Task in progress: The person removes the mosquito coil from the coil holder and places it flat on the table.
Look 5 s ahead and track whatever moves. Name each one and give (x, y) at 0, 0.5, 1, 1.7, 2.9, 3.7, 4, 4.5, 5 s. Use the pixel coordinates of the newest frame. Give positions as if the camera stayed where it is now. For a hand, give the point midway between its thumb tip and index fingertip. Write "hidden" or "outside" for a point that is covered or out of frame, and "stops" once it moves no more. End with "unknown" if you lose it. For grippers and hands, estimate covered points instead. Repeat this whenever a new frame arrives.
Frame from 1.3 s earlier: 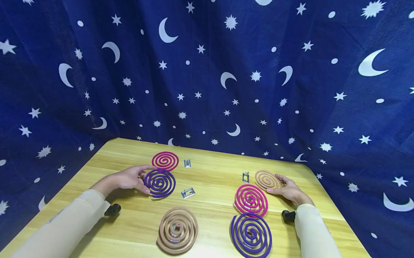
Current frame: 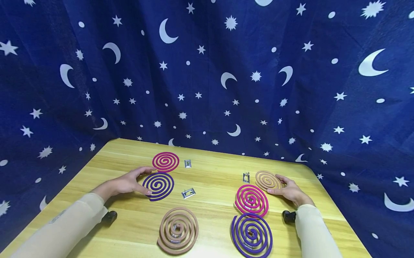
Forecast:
right hand: (279, 185) (278, 185) (278, 185) (278, 185) (278, 183) (268, 196) (267, 199) (265, 201) (264, 203)

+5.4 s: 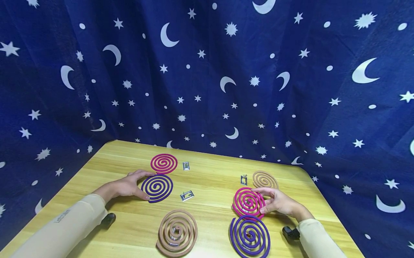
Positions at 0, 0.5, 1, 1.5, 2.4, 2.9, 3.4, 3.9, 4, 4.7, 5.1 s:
pink mosquito coil: (249, 203) (249, 203) (248, 202) (248, 202) (252, 198) (258, 197) (266, 198) (270, 201) (271, 202) (273, 208) (274, 209)
right hand: (262, 204) (262, 203) (262, 202) (263, 202) (267, 198) (272, 198) (281, 200) (286, 203) (286, 203) (287, 210) (286, 212)

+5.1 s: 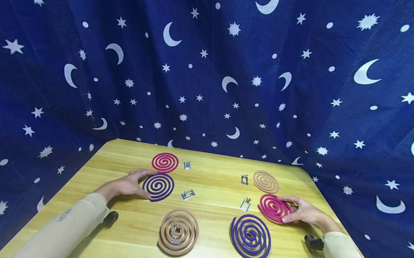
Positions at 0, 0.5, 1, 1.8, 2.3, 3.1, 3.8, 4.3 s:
right hand: (287, 212) (286, 208) (287, 207) (280, 208) stops

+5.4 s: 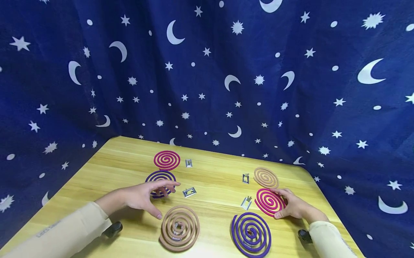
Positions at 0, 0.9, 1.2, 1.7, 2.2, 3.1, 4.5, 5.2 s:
tan mosquito coil: (180, 228) (180, 228) (180, 228) (180, 228) (180, 228) (179, 228) (178, 219) (165, 208)
left hand: (174, 203) (177, 222) (178, 222) (179, 222) (179, 223) (179, 223) (176, 214) (162, 203)

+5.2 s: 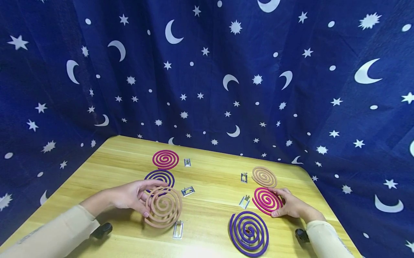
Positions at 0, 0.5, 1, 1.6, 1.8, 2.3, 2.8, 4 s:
tan mosquito coil: (163, 207) (156, 210) (152, 213) (149, 216) stops
left hand: (160, 202) (154, 205) (150, 210) (145, 217) stops

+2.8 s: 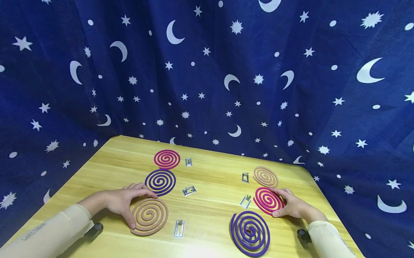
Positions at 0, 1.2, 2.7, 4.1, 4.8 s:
right hand: (277, 205) (280, 204) (264, 227) stops

